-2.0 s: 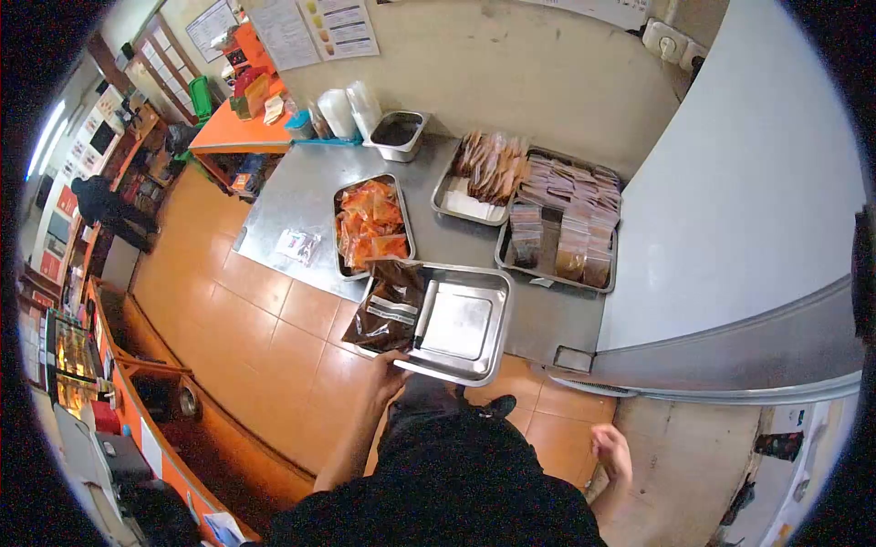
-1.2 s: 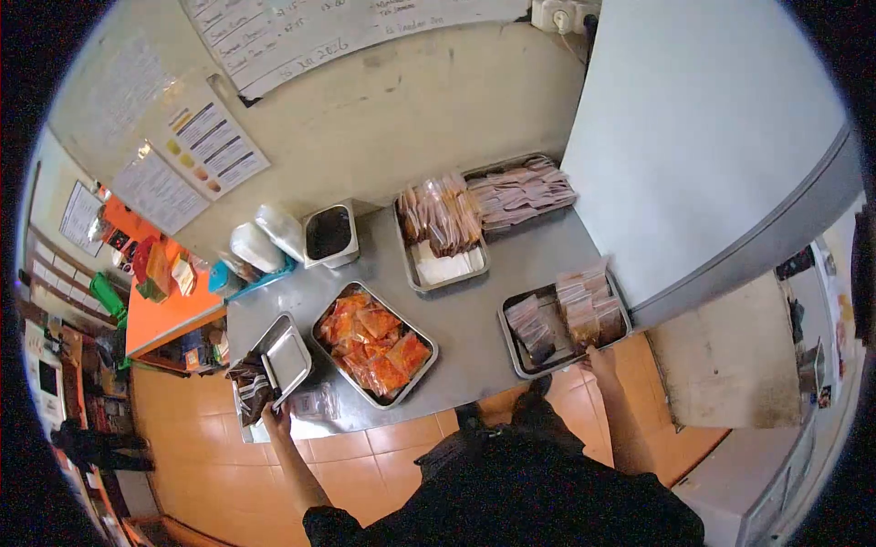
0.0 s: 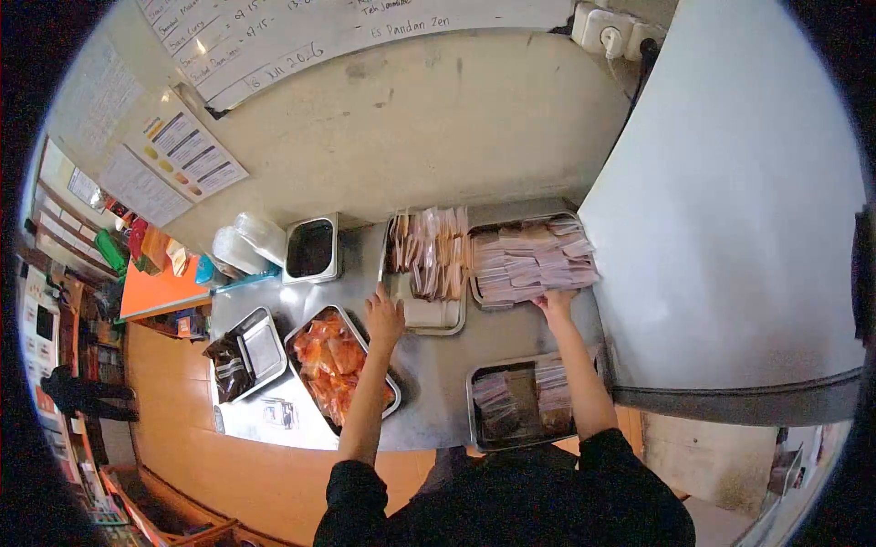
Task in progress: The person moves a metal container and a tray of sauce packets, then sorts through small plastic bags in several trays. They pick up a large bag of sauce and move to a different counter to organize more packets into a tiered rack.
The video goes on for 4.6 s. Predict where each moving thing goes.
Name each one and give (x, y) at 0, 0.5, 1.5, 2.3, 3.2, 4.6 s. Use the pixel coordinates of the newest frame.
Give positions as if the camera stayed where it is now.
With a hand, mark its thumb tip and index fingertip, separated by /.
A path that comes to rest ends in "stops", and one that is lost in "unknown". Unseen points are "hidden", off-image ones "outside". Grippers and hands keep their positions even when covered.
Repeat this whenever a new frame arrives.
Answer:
steel tray full of zip bags: (531, 258) (528, 270) (533, 289) stops
steel tray of brown and white sachets: (426, 269) (412, 285) stops
small brown sauce zip bag: hidden hidden hidden hidden (535, 392) (490, 319)
left hand: (396, 303)/(378, 283) (366, 310)/(358, 307) (463, 347)/(467, 341) (485, 386)/(479, 390) (492, 324)/(489, 304) (496, 331)/(462, 313)
right hand: (544, 283)/(549, 279) (564, 285)/(569, 267) (533, 240)/(523, 235) (565, 411)/(566, 390) (543, 388)/(541, 382) (496, 310)/(494, 304)

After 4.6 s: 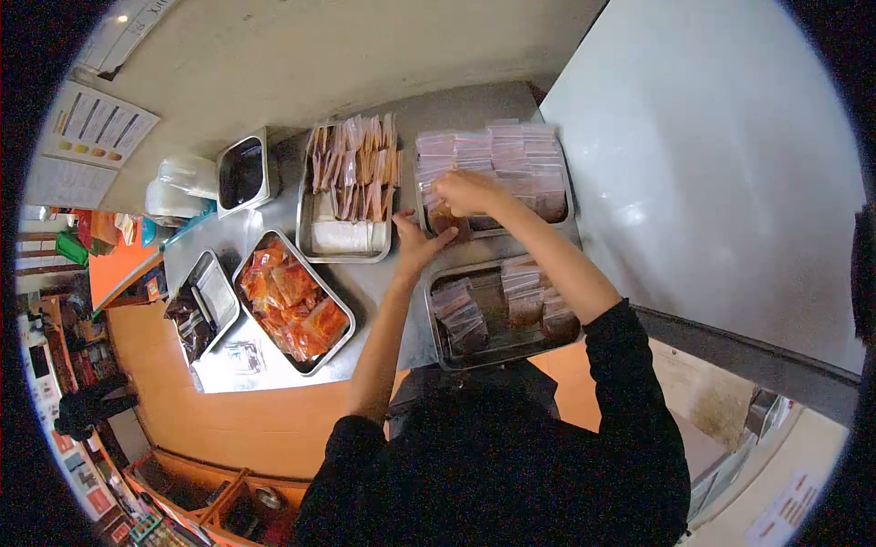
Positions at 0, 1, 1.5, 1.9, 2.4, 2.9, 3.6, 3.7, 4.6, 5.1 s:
steel tray partly filled with zip bags: (504, 310) (504, 310) (504, 310) (504, 310) (504, 310) (504, 310) (504, 310) (504, 310) (501, 275) (502, 203)
steel tray full of zip bags: (493, 178) (493, 178) (493, 178) (493, 178) (493, 178) (493, 161) (478, 111) stops
left hand: (453, 230)/(411, 212) (438, 216)/(432, 191) (488, 222)/(490, 203) (485, 197)/(483, 181) (478, 192)/(475, 173) (442, 220)/(428, 198) (433, 184)/(416, 167) (431, 242)/(421, 210) (435, 314)/(427, 279) (440, 245)/(433, 212)
right hand: (450, 205)/(448, 199) (534, 323)/(525, 316) (535, 342)/(526, 333) (533, 294)/(536, 287) (525, 221)/(531, 234) (521, 198)/(522, 201) (531, 160)/(524, 163) (557, 213)/(551, 224) (543, 312)/(546, 308) (552, 234)/(553, 239)

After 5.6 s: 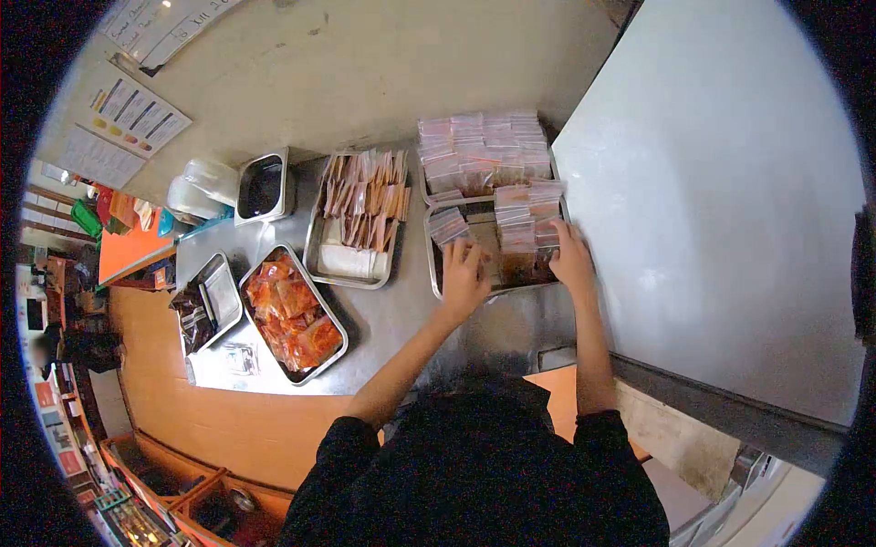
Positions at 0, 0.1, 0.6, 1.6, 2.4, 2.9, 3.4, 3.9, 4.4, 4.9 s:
left hand: (482, 266)/(483, 249) (507, 249)/(508, 232) (541, 228)/(543, 208) (546, 236)/(554, 223) (544, 224)/(550, 210) (546, 222)/(547, 211) (518, 210)/(513, 203) (510, 217)/(506, 212) (535, 225)/(543, 206) (543, 228)/(551, 212)
right hand: (561, 249)/(558, 231) (561, 249)/(558, 230) (562, 256)/(558, 244) (562, 240)/(564, 232) (547, 258)/(547, 240) (551, 265)/(547, 254) (525, 258)/(535, 225) (529, 250)/(532, 228) (529, 264)/(529, 261) (553, 253)/(548, 246)

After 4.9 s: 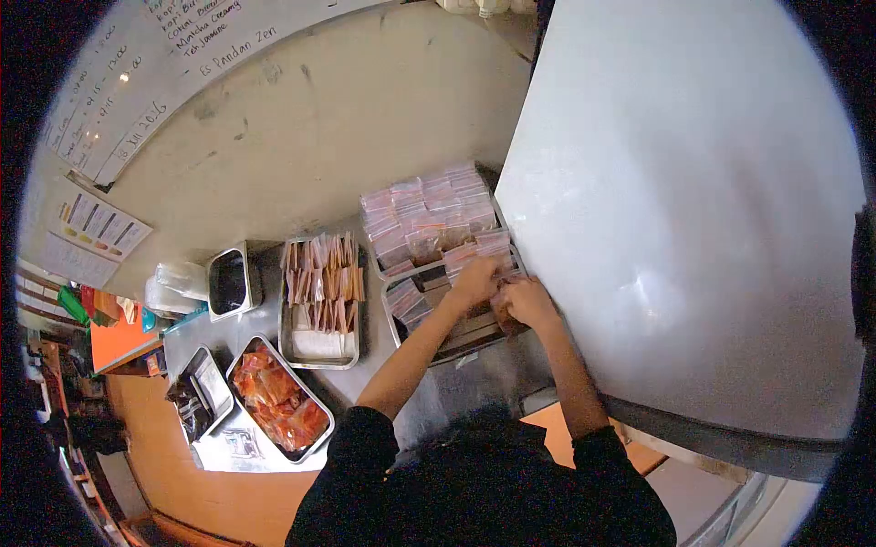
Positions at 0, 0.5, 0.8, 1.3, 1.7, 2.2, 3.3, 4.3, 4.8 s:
left hand: (497, 281)/(502, 263) (507, 298)/(503, 284) (501, 285)/(499, 270) (467, 296)/(456, 277) (472, 297)/(458, 282) (468, 320)/(467, 318) (508, 294)/(505, 281) (518, 319)/(482, 294) (515, 302)/(473, 287)
right hand: (510, 305)/(504, 299) (512, 325)/(515, 312) (511, 321)/(516, 306) (506, 333)/(509, 324) (500, 337)/(499, 334) (490, 316)/(497, 295) (524, 340)/(522, 329) (501, 274)/(499, 247) (503, 265)/(499, 258)

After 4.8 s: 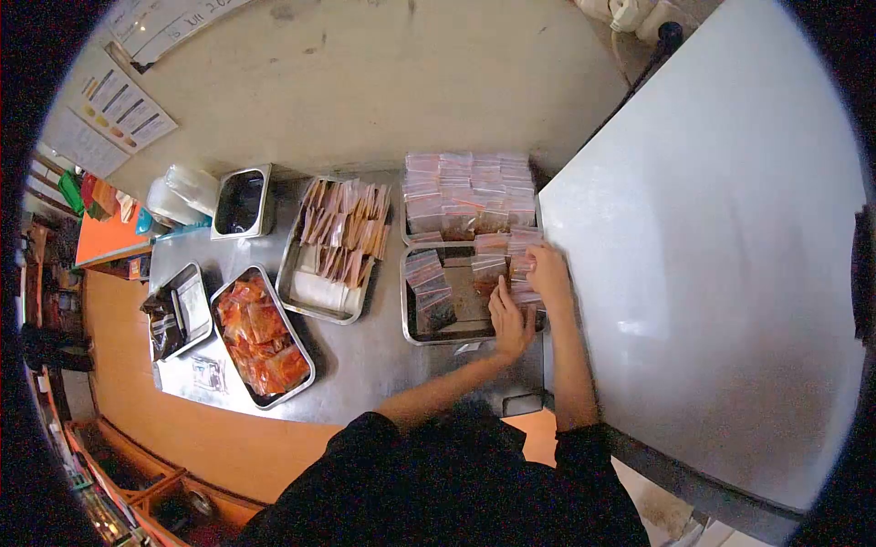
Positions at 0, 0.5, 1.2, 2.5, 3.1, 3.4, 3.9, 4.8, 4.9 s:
bunch of brown sauce zip bags: (489, 263) (489, 263) (489, 263) (489, 263) (484, 272) (491, 270) (486, 272) (438, 340) (431, 345)
left hand: (534, 305)/(498, 278) (533, 314)/(496, 279) (509, 316)/(519, 306) (523, 301)/(516, 297) (487, 297)/(473, 279) (488, 278)/(482, 275) (490, 283)/(472, 272) (430, 335)/(421, 324) (420, 342)/(413, 336)
right hand: (533, 266)/(531, 257) (529, 243)/(526, 236) (550, 339)/(547, 329) (523, 330)/(521, 316) (489, 272)/(484, 258) (498, 273)/(498, 265) (494, 262)/(493, 252) (445, 330)/(440, 316) (432, 337)/(432, 321)

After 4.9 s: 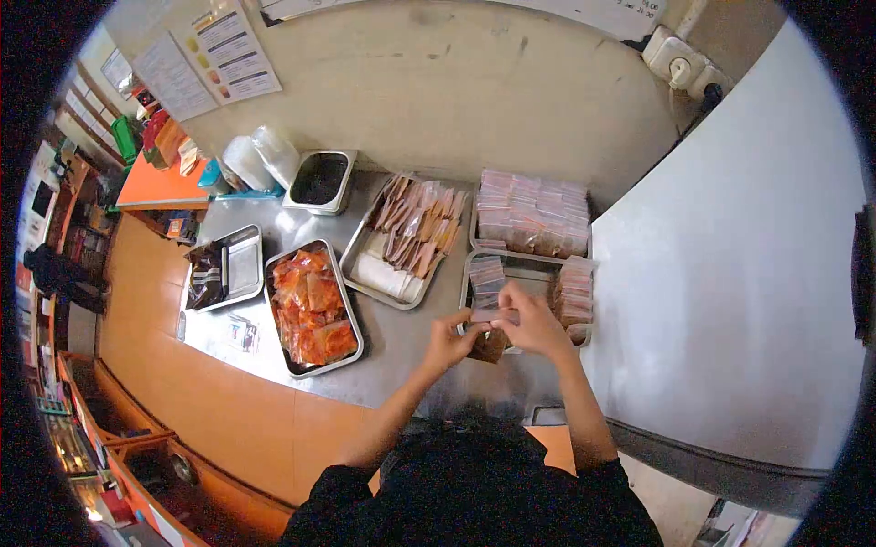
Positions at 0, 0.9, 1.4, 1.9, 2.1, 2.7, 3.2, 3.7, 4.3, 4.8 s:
steel tray of brown and white sachets: (405, 239) (405, 239) (405, 239) (405, 239) (405, 239) (413, 244) (418, 241) (429, 228) (372, 249) hidden
bunch of brown sauce zip bags: (489, 335) (447, 382) (451, 383) (433, 386) (412, 393) (345, 422) (337, 424) (338, 417) (290, 421) (208, 455)
left hand: (483, 327)/(477, 321) (444, 377)/(437, 371) (448, 382)/(442, 375) (427, 388)/(424, 380) (409, 393)/(405, 386) (340, 416)/(337, 410) (328, 418)/(327, 412) (320, 411)/(324, 408) (287, 429)/(284, 424) (203, 457)/(202, 457)
right hand: (498, 320)/(501, 306) (488, 266)/(493, 255) (494, 309)/(500, 276) (477, 287)/(487, 277) (420, 315)/(435, 309) (401, 292)/(403, 289) (403, 287)/(416, 285) (419, 269)/(439, 269) (289, 289)/(294, 285) (226, 313)/(227, 297)

